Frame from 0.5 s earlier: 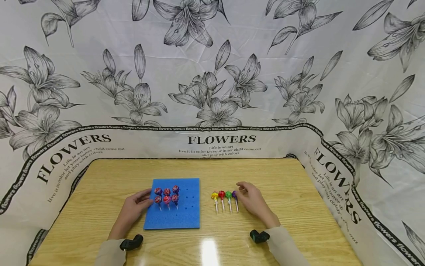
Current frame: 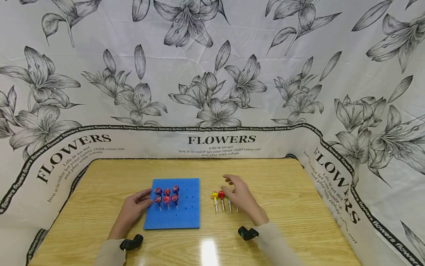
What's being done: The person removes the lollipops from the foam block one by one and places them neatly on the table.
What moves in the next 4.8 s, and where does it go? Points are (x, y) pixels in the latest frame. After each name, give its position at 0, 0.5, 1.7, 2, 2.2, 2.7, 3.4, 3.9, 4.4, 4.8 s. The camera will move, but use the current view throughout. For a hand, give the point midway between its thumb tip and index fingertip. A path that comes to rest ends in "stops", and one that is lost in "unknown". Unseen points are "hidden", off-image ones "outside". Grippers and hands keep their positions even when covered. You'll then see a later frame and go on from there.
purple lollipop: (175, 199) (175, 199) (175, 199) (175, 199) (175, 199) (174, 199) (178, 196) (193, 192) (216, 190) (234, 190)
right hand: (228, 181) (208, 183) (187, 198) (183, 199) (181, 199) (179, 199) (183, 194) (198, 191) (220, 187) (238, 187)

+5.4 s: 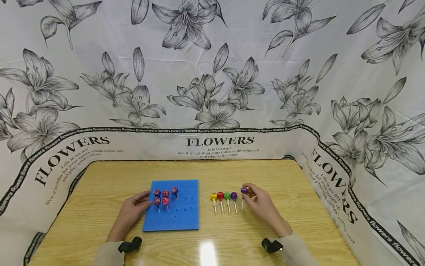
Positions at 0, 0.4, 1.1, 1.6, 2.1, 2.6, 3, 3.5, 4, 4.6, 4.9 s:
right hand: (248, 189) (249, 191) (245, 193) (244, 194) (244, 194) (247, 191) (249, 187) (237, 178) (215, 178) (190, 188) (185, 188)

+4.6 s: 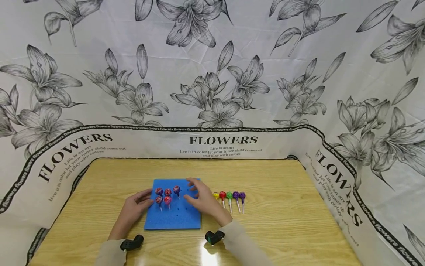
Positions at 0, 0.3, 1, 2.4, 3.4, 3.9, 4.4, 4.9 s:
purple lollipop: (177, 191) (177, 191) (177, 190) (185, 182) (237, 182) (250, 181) (257, 187) (254, 192)
right hand: (192, 187) (188, 187) (183, 189) (190, 179) (242, 180) (255, 179) (263, 184) (259, 189)

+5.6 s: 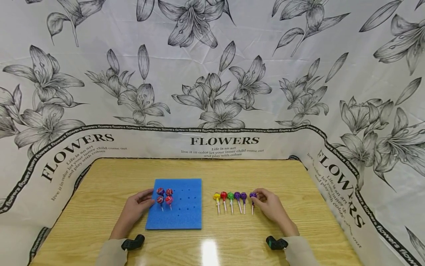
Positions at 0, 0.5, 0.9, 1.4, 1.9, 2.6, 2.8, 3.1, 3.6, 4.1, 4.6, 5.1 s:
right hand: (258, 194) (257, 195) (256, 195) (256, 196) (257, 195) (250, 180) (239, 176) (219, 177) (191, 188) (180, 196) (176, 198) (175, 198)

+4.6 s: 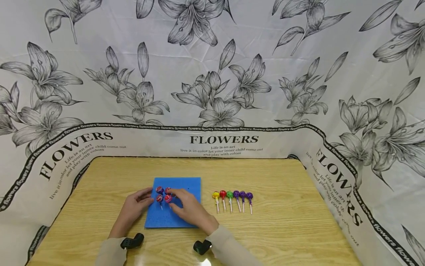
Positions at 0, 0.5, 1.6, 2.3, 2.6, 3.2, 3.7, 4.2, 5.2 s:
pink lollipop: (168, 199) (169, 200) (175, 195) (202, 186) (213, 183) (239, 184) (258, 190) (260, 194) (257, 196)
right hand: (175, 197) (174, 197) (181, 192) (207, 184) (218, 181) (244, 182) (262, 188) (264, 192) (262, 194)

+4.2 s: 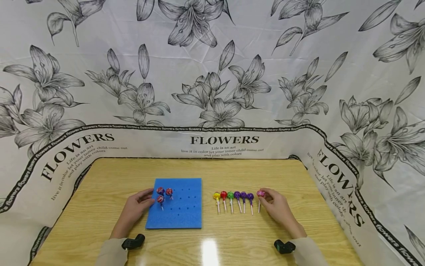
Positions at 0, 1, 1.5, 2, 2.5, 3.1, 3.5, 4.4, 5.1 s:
right hand: (265, 193) (263, 195) (262, 194) (262, 194) (264, 187) (242, 176) (219, 175) (183, 192) (176, 191)

